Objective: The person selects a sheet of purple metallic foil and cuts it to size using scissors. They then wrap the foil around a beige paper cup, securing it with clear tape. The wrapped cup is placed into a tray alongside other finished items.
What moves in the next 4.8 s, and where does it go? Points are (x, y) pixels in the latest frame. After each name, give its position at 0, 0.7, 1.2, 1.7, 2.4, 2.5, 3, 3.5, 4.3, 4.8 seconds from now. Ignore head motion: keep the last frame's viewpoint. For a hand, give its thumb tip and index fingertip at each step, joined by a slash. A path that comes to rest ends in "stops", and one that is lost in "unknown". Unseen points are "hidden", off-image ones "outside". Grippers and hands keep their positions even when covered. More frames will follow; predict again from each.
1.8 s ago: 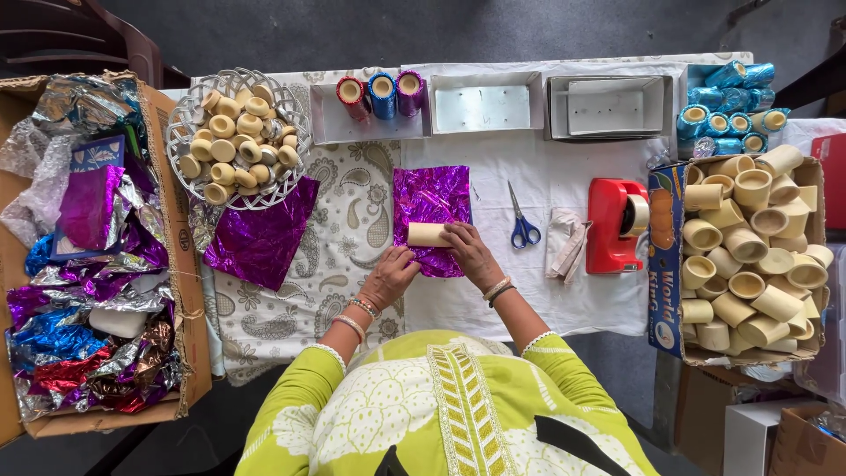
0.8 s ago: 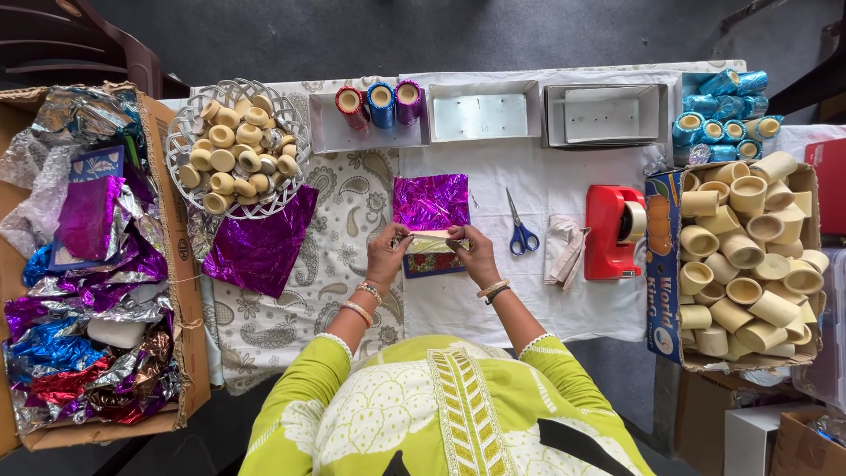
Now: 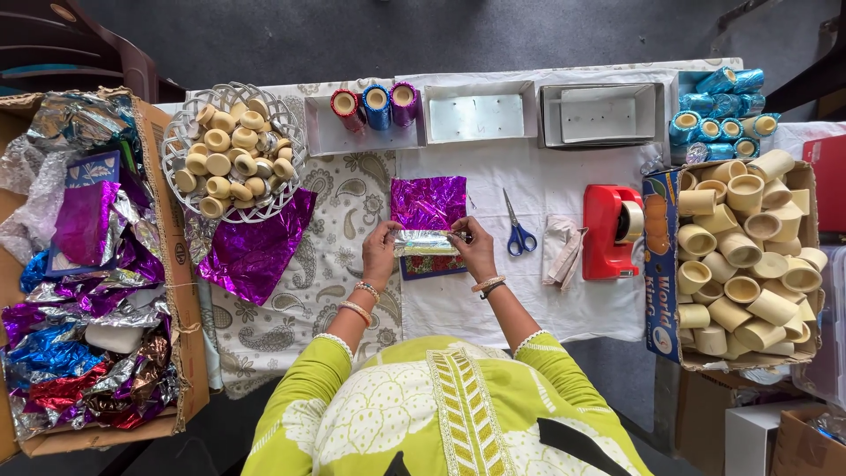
purple and silver foil sheet: (428, 217) (427, 218) (427, 218) (426, 216) (429, 216) (429, 218) (430, 230) (430, 234) (428, 233) (429, 250)
left hand: (390, 234)/(397, 227) (413, 254)/(426, 239) (411, 256)/(426, 240) (411, 255)/(425, 238) (415, 246)/(416, 226) (408, 233)/(397, 208) (395, 209)/(397, 202) (390, 210)/(394, 209) (396, 211)/(395, 205) (402, 241)/(403, 231)
right hand: (448, 236)/(454, 228) (451, 234)/(456, 227) (451, 201)/(453, 186) (454, 205)/(458, 182) (448, 207)/(458, 183) (452, 209)/(469, 182) (460, 211)/(455, 200) (465, 216)/(461, 212) (451, 216)/(447, 210) (458, 233)/(455, 226)

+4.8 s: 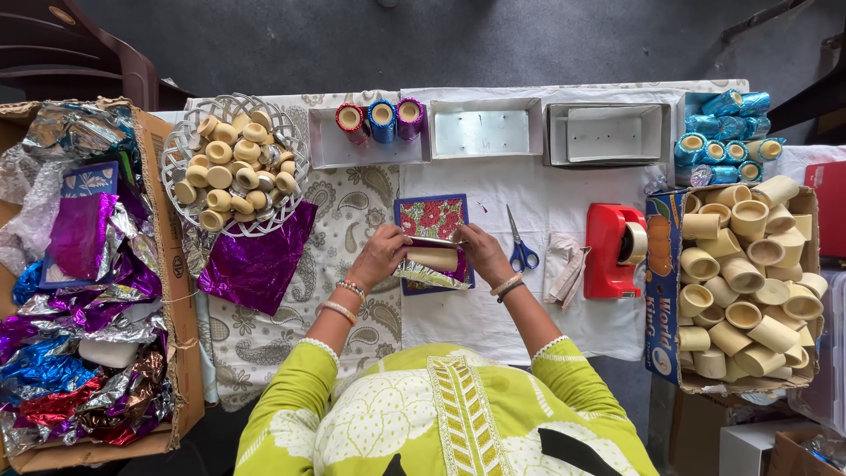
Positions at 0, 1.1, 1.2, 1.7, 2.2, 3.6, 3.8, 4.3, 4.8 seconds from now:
purple and silver foil sheet: (432, 262) (433, 259) (433, 259) (429, 254) (433, 255) (434, 228) stops
left hand: (405, 252)/(406, 243) (402, 266)/(410, 260) (403, 266)/(410, 259) (400, 259)/(391, 248) (415, 263)/(418, 242) (419, 238)/(430, 220) stops
right hand: (461, 246)/(458, 238) (459, 269)/(451, 257) (457, 267)/(451, 258) (452, 266)/(436, 247) (452, 266)/(436, 247) (454, 242)/(438, 223) (463, 246)/(452, 226) (507, 234)/(508, 229) (633, 286)/(636, 281)

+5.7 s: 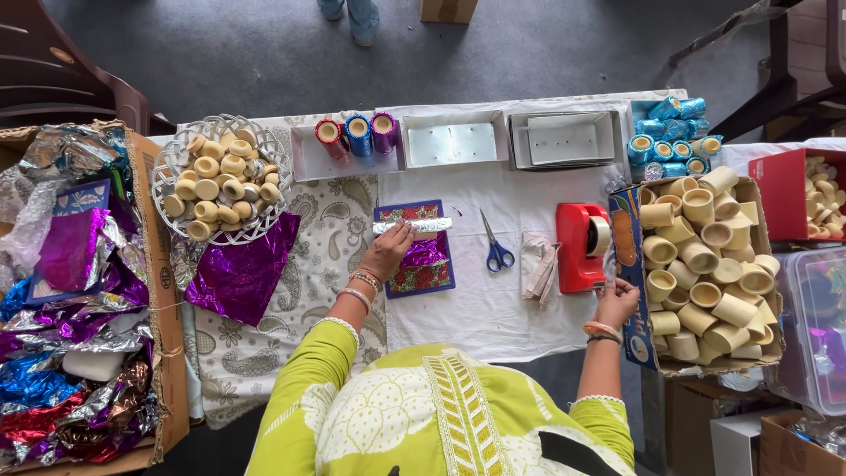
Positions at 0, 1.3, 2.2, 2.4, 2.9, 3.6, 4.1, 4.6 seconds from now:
right hand: (610, 276)/(619, 277) (603, 289)/(600, 289) (493, 259)/(493, 258) (442, 230)/(441, 231) (428, 229)/(428, 229) (430, 229)/(439, 222) (420, 266)/(428, 243) (423, 225)/(427, 221)

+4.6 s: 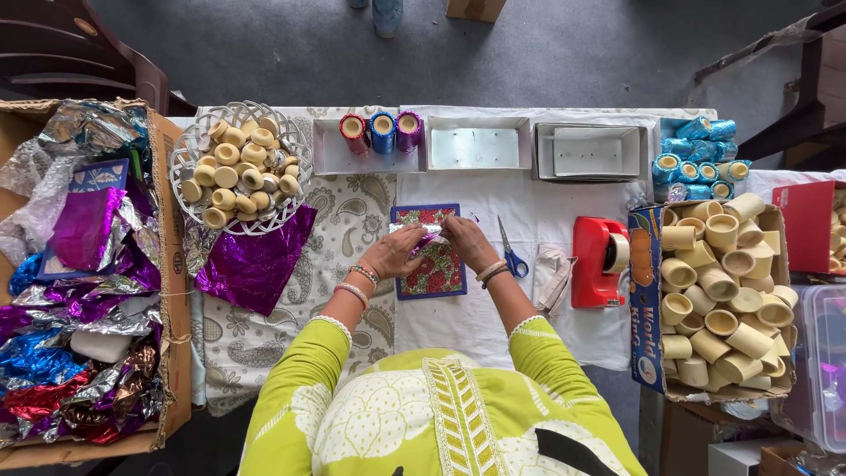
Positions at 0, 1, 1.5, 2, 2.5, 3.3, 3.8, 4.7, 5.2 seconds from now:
purple and silver foil sheet: (428, 235) (425, 240) (427, 253) (427, 252) (427, 249) (431, 250) (441, 248) stops
left hand: (422, 256)/(426, 231) (410, 228)/(409, 215) (401, 236)/(403, 229) (417, 256)/(406, 232) (419, 260)/(417, 239) (421, 262)/(428, 258) (426, 250)/(426, 239) stops
right hand: (441, 232)/(445, 228) (441, 237)/(451, 230) (441, 249)/(448, 242) (441, 258)/(437, 242) (440, 261)/(436, 240) (443, 256)/(437, 241) (456, 243)/(450, 233) (630, 312)/(631, 303) (633, 306)/(633, 306)

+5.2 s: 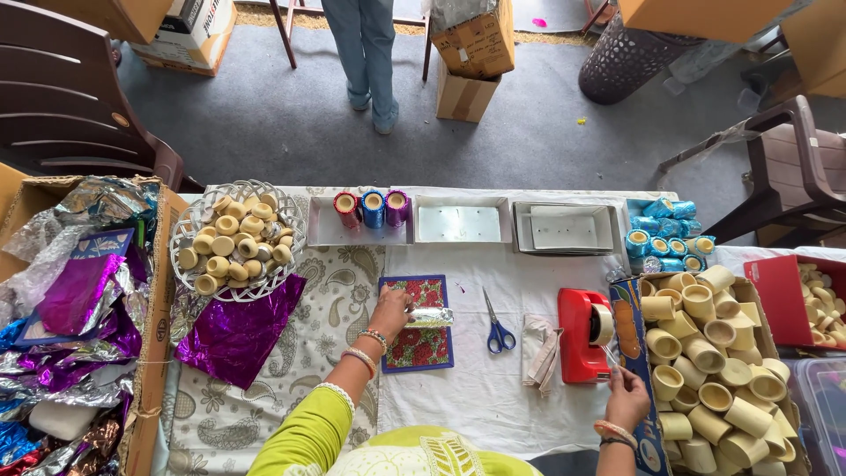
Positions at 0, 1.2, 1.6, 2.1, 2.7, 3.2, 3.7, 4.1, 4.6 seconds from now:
purple and silver foil sheet: (428, 317) (429, 314) (430, 316) (419, 314) (423, 315) (429, 315) (425, 304) (423, 296) (427, 296)
left hand: (412, 320)/(410, 309) (414, 317)/(410, 307) (414, 318)/(411, 309) (411, 314)/(411, 307) (411, 316)/(412, 307) (415, 318)/(412, 304) (426, 319)/(424, 294) (419, 312)/(421, 281) (422, 304)/(420, 283)
right hand: (615, 367)/(616, 367) (607, 381)/(605, 383) (510, 350)/(508, 349) (422, 312)/(429, 309) (423, 313)/(431, 291) (469, 299)/(471, 305) (440, 314)/(454, 293) (427, 307)/(430, 281) (427, 300)/(429, 286)

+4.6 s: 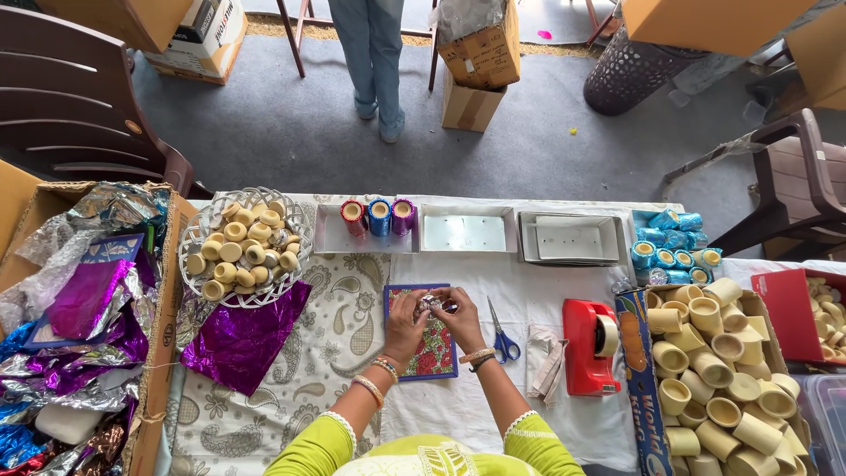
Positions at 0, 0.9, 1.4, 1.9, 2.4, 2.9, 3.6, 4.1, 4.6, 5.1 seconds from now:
left hand: (426, 313)/(424, 291) (429, 308)/(432, 295) (426, 308)/(429, 304) (418, 324)/(432, 307) stops
right hand: (431, 309)/(434, 294) (438, 303)/(439, 293) (435, 308)/(436, 302) (440, 329)/(437, 313) (592, 364)/(602, 365) (609, 380)/(614, 379) (613, 395)/(613, 397) (612, 391)/(609, 390) (551, 375)/(554, 371) (438, 306)/(438, 306)

